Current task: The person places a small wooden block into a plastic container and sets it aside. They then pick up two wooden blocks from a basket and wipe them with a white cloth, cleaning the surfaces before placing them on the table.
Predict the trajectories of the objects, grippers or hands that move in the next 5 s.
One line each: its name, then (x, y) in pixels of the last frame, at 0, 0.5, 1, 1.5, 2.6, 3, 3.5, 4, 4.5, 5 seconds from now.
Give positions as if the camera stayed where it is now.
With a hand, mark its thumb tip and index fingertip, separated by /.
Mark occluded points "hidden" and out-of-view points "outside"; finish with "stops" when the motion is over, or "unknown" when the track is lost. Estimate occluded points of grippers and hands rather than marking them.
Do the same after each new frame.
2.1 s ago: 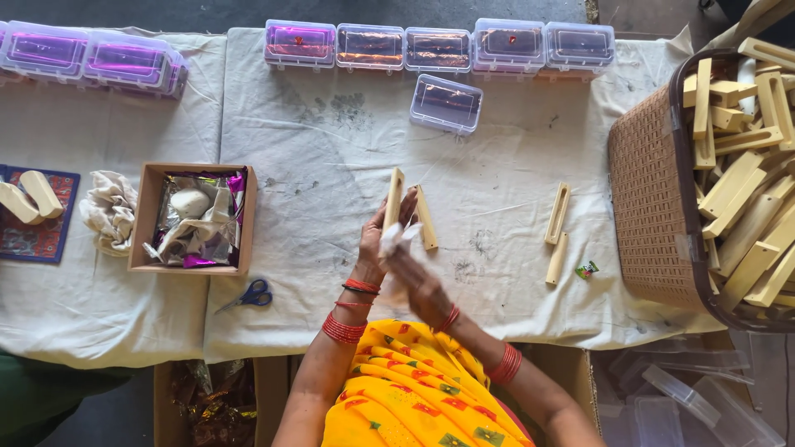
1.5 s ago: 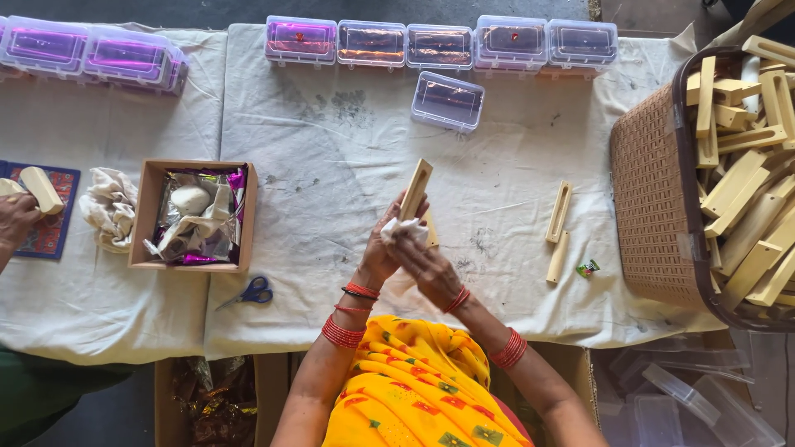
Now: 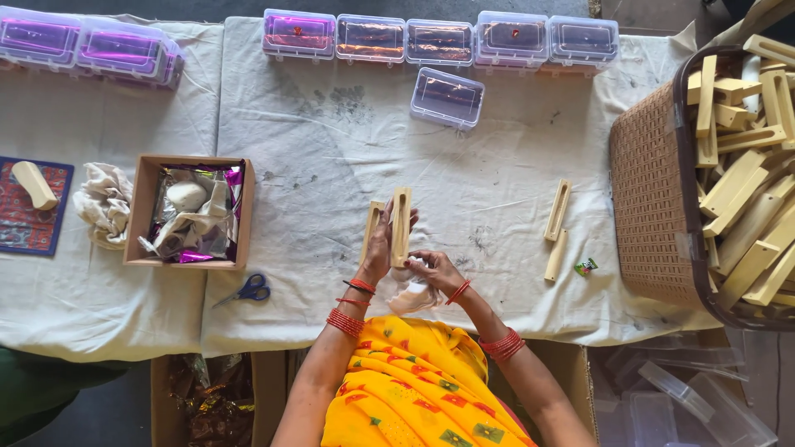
slotted wooden block: (400, 227) (410, 225) (409, 220) (412, 230) (411, 239) (405, 244) (406, 248) (409, 240) (409, 235) (400, 226)
white wiping cloth: (414, 289) (401, 242) (404, 243) (414, 214) (427, 202) (418, 217) (416, 223) (414, 230) (411, 240) (399, 247)
left hand: (381, 211)/(399, 199) (393, 208)/(414, 208) (398, 203)/(419, 208) (405, 207)/(424, 203) (411, 213)/(430, 208) (406, 225)/(419, 207) (380, 201)/(422, 203) (376, 197)/(415, 195) (374, 202)/(407, 208) (366, 196)/(404, 205)
right hand: (410, 262)/(404, 259) (405, 270)/(396, 255) (418, 260)/(399, 246) (422, 240)/(413, 222) (425, 229)/(420, 208) (429, 230)/(413, 216) (430, 245)/(412, 235) (419, 255)/(404, 242) (413, 271)/(398, 258) (410, 274)/(390, 265)

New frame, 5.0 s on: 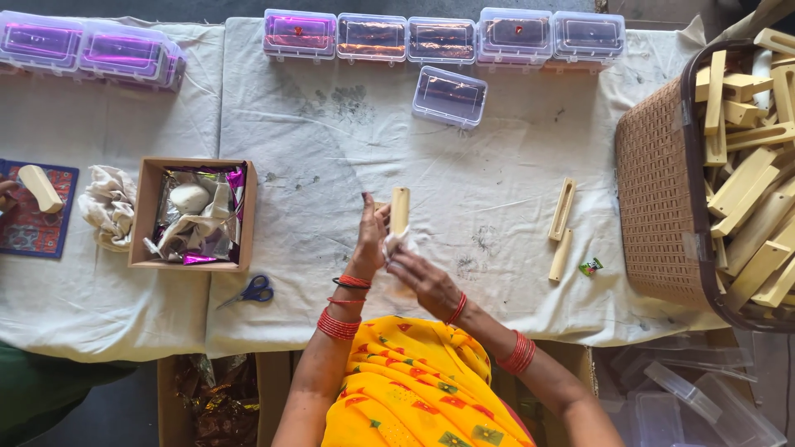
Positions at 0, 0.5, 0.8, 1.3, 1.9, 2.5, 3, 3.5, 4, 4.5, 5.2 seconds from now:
slotted wooden block: (399, 225) (409, 231) (409, 240) (406, 221) (406, 222) (403, 222) (404, 225) (405, 223) (409, 222) (419, 226) (409, 209)
white wiping cloth: (397, 247) (422, 214) (423, 206) (398, 238) (404, 238) (404, 230) (403, 237) (416, 229) (413, 215) (435, 181) (418, 218)
left hand: (364, 196)/(403, 202) (406, 208)/(419, 208) (410, 218)/(429, 212) (396, 201)/(408, 184) (397, 203)/(410, 189) (396, 203)/(409, 191) (396, 205)/(408, 193) (403, 207)/(412, 188) (409, 212)/(416, 197) (415, 211)/(432, 201) (383, 195)/(422, 194)
right hand: (409, 274)/(389, 265) (424, 238)/(417, 222) (424, 236)/(416, 218) (410, 264)/(390, 257) (410, 258)/(393, 247) (422, 252)/(400, 239) (416, 258)/(394, 249) (428, 252)/(422, 234) (420, 245)/(409, 228) (441, 216)/(430, 191) (417, 246)/(415, 220)

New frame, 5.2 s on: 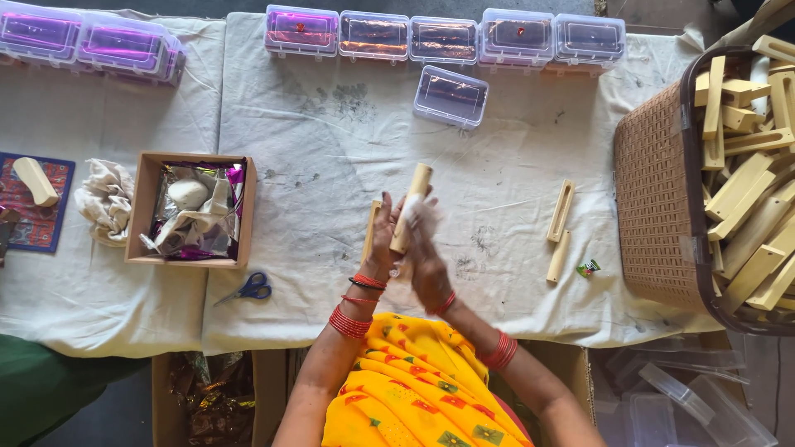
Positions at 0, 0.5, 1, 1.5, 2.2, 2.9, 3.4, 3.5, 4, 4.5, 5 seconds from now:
slotted wooden block: (411, 209) (413, 210) (418, 219) (425, 226) (426, 230) (417, 233) (422, 236) (422, 233) (421, 234) (406, 221) (405, 209)
white wiping cloth: (420, 217) (430, 188) (431, 178) (438, 178) (430, 180) (433, 184) (434, 189) (434, 188) (438, 182) (411, 227) (400, 234)
left hand: (386, 193)/(425, 194) (398, 195)/(426, 195) (409, 210)/(428, 200) (414, 214)/(428, 198) (417, 215)/(427, 193) (393, 197)/(426, 194) (373, 202)/(428, 200) (375, 202)/(418, 193) (378, 205)/(406, 191) (398, 206)/(413, 199) (393, 195)/(404, 182)
right hand: (418, 246)/(417, 219) (425, 225)/(426, 200) (434, 211)/(433, 182) (444, 210)/(439, 182) (440, 213)/(433, 187) (442, 220)/(425, 198) (440, 217)/(425, 197) (444, 214)/(428, 194) (439, 214)/(427, 190) (427, 257)/(408, 237) (417, 259)/(395, 246)

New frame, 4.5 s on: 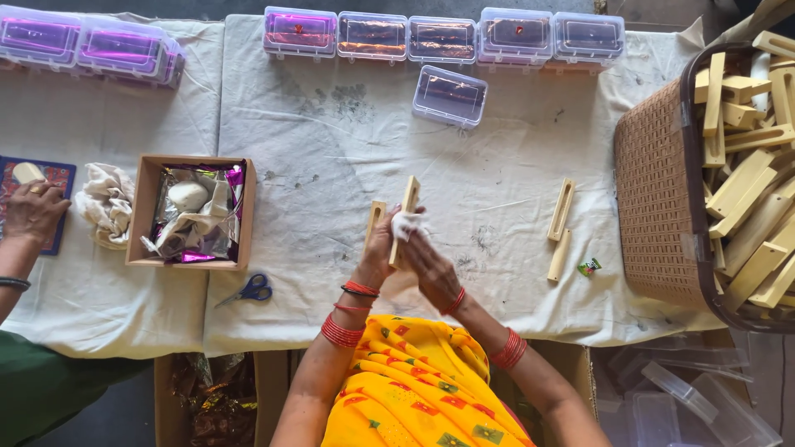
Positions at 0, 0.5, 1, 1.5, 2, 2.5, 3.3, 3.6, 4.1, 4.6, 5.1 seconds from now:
white wiping cloth: (409, 227) (397, 234) (405, 229) (427, 190) (427, 195) (435, 203) (429, 197) (403, 254) (410, 225) (399, 249) (410, 222)
left hand: (395, 207)/(411, 199) (390, 196)/(402, 182) (394, 198)/(405, 182) (405, 206)/(418, 190) (408, 211)/(421, 193) (416, 212)/(426, 197) (412, 210)/(420, 196) (406, 208)/(413, 193) (410, 212)/(420, 203) (380, 201)/(404, 194) (389, 203)/(421, 205)
right hand: (425, 257)/(405, 237) (415, 259)/(392, 247) (417, 253)/(398, 237) (436, 220)/(419, 201) (442, 212)/(427, 204) (441, 222)/(427, 212) (441, 216)/(424, 205) (413, 260)/(403, 253) (427, 244)/(414, 229) (411, 272)/(389, 262) (432, 246)/(409, 229)

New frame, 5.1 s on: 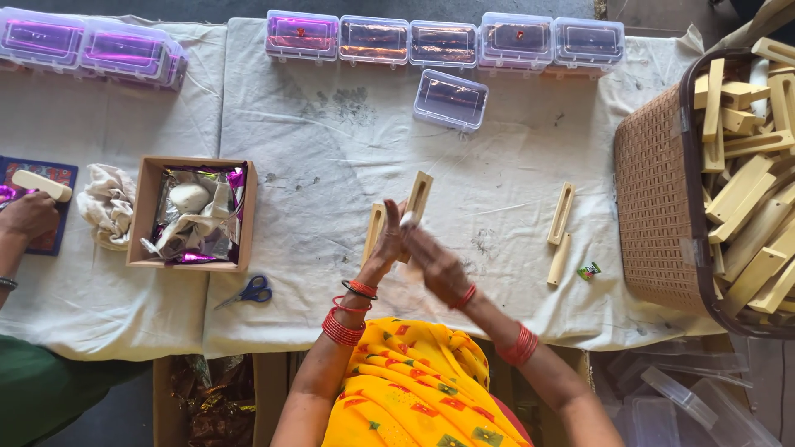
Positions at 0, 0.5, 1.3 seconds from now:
white wiping cloth: (409, 223) (438, 185) (406, 235)
left hand: (388, 204)/(420, 206) (407, 214)/(424, 216) (403, 209)/(414, 202)
right hand: (431, 248)/(407, 231) (452, 219)/(434, 195) (417, 264)/(402, 246)

